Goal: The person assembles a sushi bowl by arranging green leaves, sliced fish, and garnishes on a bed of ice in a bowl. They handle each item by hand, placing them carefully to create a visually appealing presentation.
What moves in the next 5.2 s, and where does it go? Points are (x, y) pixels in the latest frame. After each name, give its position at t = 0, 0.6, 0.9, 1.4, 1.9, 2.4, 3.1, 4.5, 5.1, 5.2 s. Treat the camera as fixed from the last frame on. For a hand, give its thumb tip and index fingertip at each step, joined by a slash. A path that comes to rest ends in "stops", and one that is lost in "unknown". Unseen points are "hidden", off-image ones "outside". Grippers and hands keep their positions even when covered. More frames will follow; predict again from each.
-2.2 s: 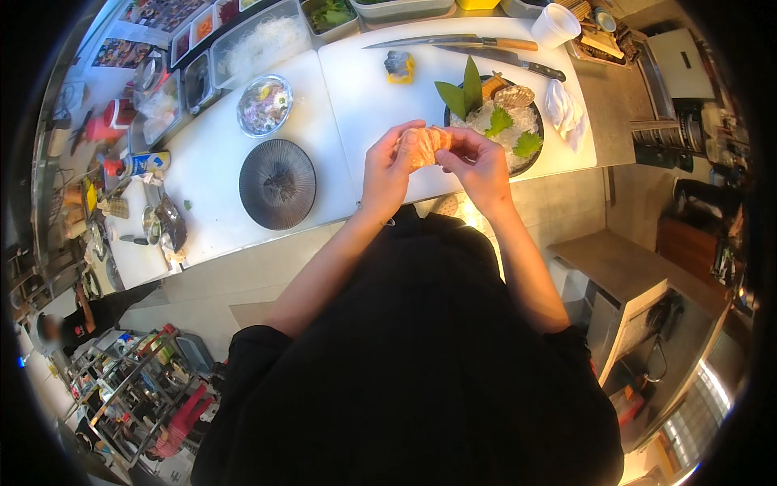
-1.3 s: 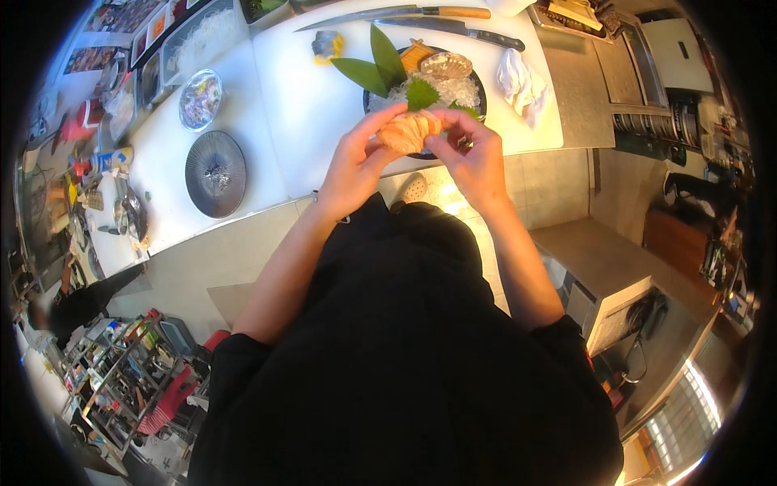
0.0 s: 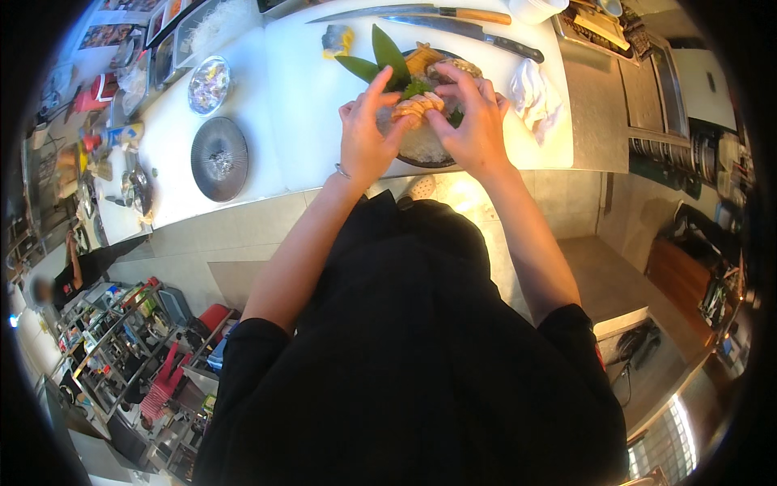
silver and yellow fish slices: (338, 41) (346, 44) (339, 110) (339, 112) (316, 125) (436, 146) (458, 169) (457, 130) (454, 136) (458, 131)
left hand: (412, 122)/(389, 72) (343, 61)/(346, 27) (332, 120)/(345, 94) (330, 125)/(328, 93) (312, 124)/(311, 101) (438, 140)/(433, 130) (446, 170)/(448, 145) (440, 147)/(440, 110) (444, 151)/(441, 107) (445, 146)/(439, 104)
right hand: (431, 114)/(436, 71) (348, 164)/(337, 134) (340, 144)/(346, 106) (343, 130)/(346, 93) (323, 148)/(324, 132) (427, 176)/(433, 161) (445, 194)/(457, 180) (450, 156)/(462, 137) (468, 143)/(465, 118) (469, 139)/(467, 116)

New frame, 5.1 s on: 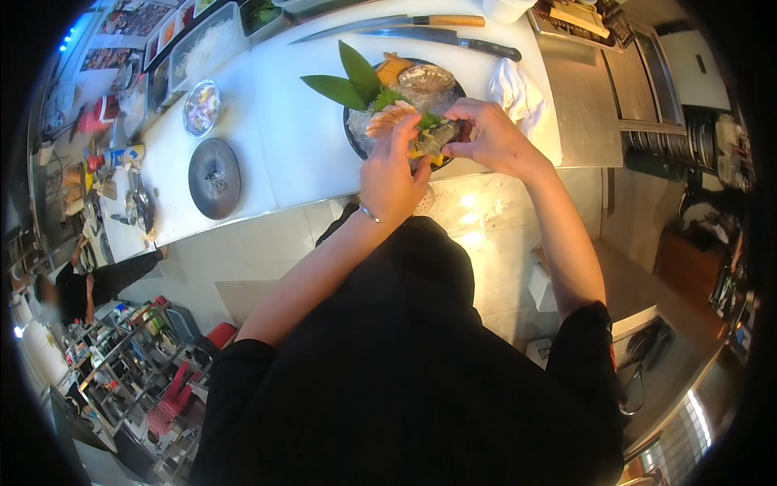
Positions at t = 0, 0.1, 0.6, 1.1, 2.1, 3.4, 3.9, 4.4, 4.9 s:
white cloth: (518, 94) (518, 94) (518, 94) (518, 94) (289, 154) (276, 123) stops
left hand: (426, 159)/(416, 115) (426, 154)/(414, 112) (422, 146)/(414, 111) (419, 161)/(418, 154) (267, 149)/(272, 129) (263, 73)/(257, 58) (246, 149)/(236, 135) (259, 155)/(249, 134) (271, 132)/(263, 109)
right hand: (448, 149)/(443, 124) (448, 145)/(444, 121) (448, 135)/(440, 111) (437, 165)/(441, 156) (419, 54)/(413, 32) outside outside outside outside

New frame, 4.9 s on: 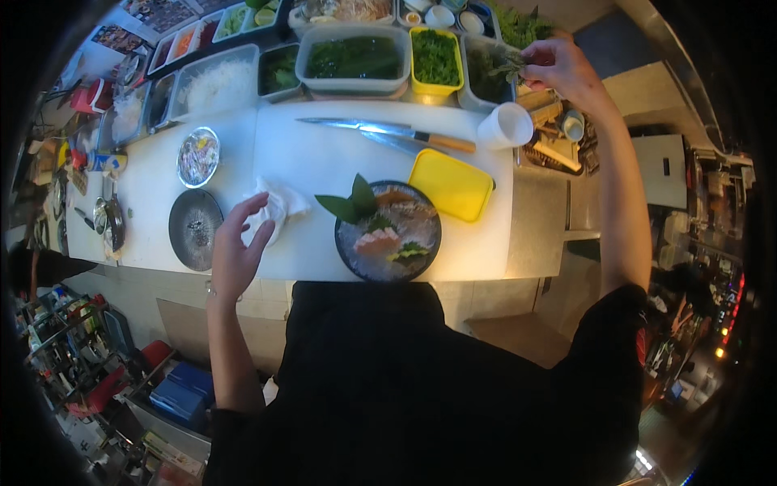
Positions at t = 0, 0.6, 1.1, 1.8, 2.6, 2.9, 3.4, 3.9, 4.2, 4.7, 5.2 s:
dark green seaweed garnish: (510, 63) (417, 218) (403, 221) hidden hidden hidden hidden hidden hidden hidden hidden
green parsley sprig: hidden hidden hidden hidden (440, 79) (418, 140) (383, 274) (388, 270) (386, 257) stops
left hand: (272, 224)/(265, 197) (291, 228)/(292, 202) (284, 239)/(281, 215) (271, 210)/(259, 193) (393, 110)/(391, 91) (405, 152)/(406, 143) (369, 271)/(371, 265) (356, 272)/(358, 253) (287, 250)/(285, 231) (283, 245)/(281, 226) (281, 219)/(273, 201)
right hand: (523, 73)/(518, 64) (436, 229)/(436, 220) (429, 230)/(423, 221) (453, 75)/(449, 64) (453, 69)/(441, 69) (437, 146)/(431, 139) (392, 284)/(401, 273) (398, 269)/(408, 262) (397, 258)/(400, 253) (402, 255)/(406, 246) (408, 287)/(406, 281)

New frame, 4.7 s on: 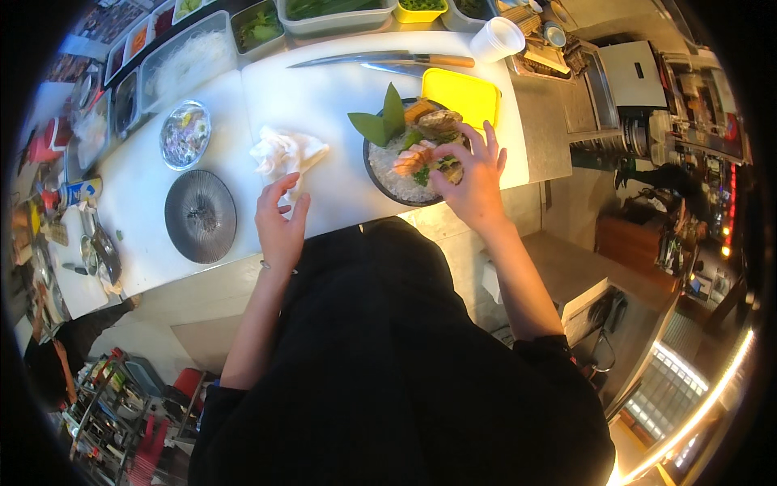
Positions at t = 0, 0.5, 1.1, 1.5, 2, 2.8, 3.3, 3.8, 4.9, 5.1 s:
dark red shredded garnish: hidden hidden hidden hidden hidden hidden hidden (185, 3) (384, 148) (383, 149)
left hand: (305, 196)/(298, 176) (291, 173)/(278, 157) (212, 118)/(198, 105) (128, 97)/(125, 98) (134, 75)/(132, 74) (148, 44)/(148, 42) (155, 19)/(158, 17) (166, 1)/outside (374, 138)/(380, 132) (370, 141)/(375, 137)
right hand: (437, 172)/(440, 161) (465, 191)/(465, 183) (366, 108)/(361, 74) (383, 116)/(379, 96) (391, 188)/(388, 174) (391, 207)/(386, 195) (395, 219)/(392, 206) (428, 227)/(423, 213) (474, 261)/(473, 252) (469, 259)/(469, 248)

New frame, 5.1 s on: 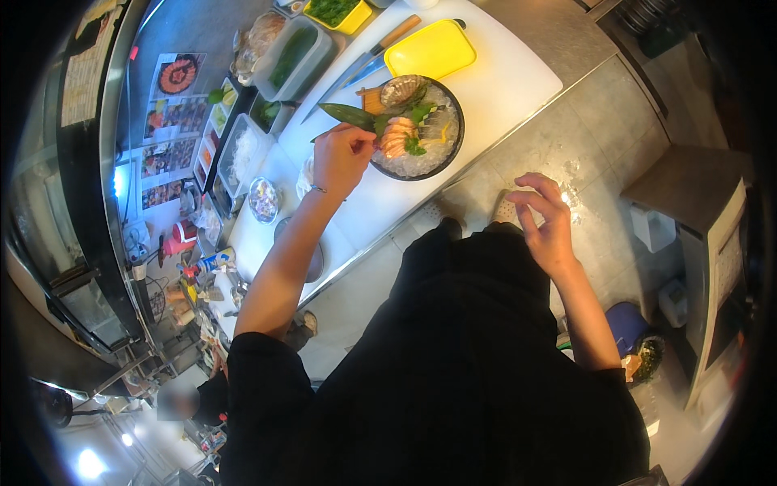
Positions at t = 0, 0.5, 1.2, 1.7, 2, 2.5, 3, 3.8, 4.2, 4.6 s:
white cloth: (305, 180) (305, 180) hidden hidden hidden hidden hidden (332, 168) (317, 181) (317, 181)
left hand: (368, 144)/(372, 137) (370, 142)/(374, 136) (368, 142)/(373, 136) (372, 149)/(374, 133) (360, 141)/(363, 127) (366, 139)/(370, 115) (346, 137)/(347, 100) (341, 183)/(334, 175) (279, 161)/(274, 150) (233, 182)/(228, 180)
right hand: (524, 209)/(511, 196) (391, 202)/(374, 154) (384, 202)/(378, 152) (400, 214)/(392, 188) (405, 216)/(398, 196) (415, 216)/(403, 198) (419, 218)/(408, 202) (391, 202)/(380, 188) (368, 189)/(359, 165) (352, 200)/(354, 186)

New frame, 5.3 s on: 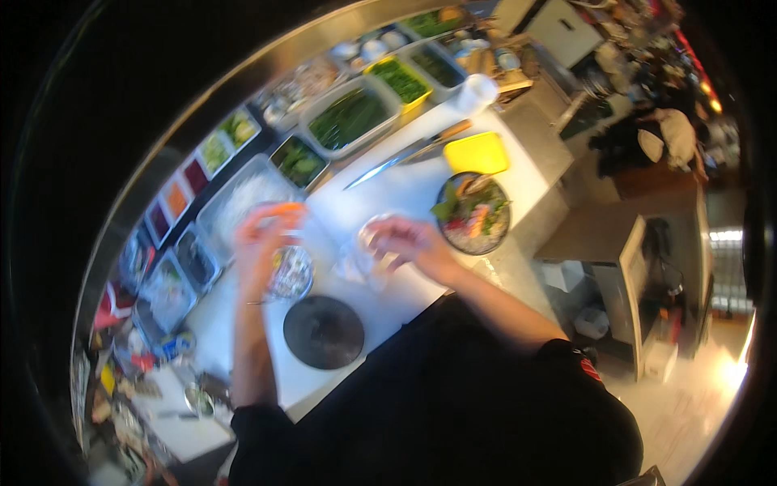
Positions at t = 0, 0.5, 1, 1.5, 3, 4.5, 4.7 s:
orange carrot strands: (284, 213) (464, 246) (517, 249) (526, 251) (522, 238) (478, 235) (477, 231)
left hand: (282, 221)/(286, 206) (463, 249)/(451, 230) (517, 250)/(507, 235) (530, 257)/(519, 238) (522, 254)/(508, 233) (471, 249)/(459, 239) (473, 246)/(464, 236)
right hand: (379, 240)/(367, 229) (477, 258)/(474, 243) (528, 251)/(522, 232) (522, 244)/(519, 236) (527, 240)/(524, 224) (493, 239)/(491, 250) (486, 232)/(486, 245)

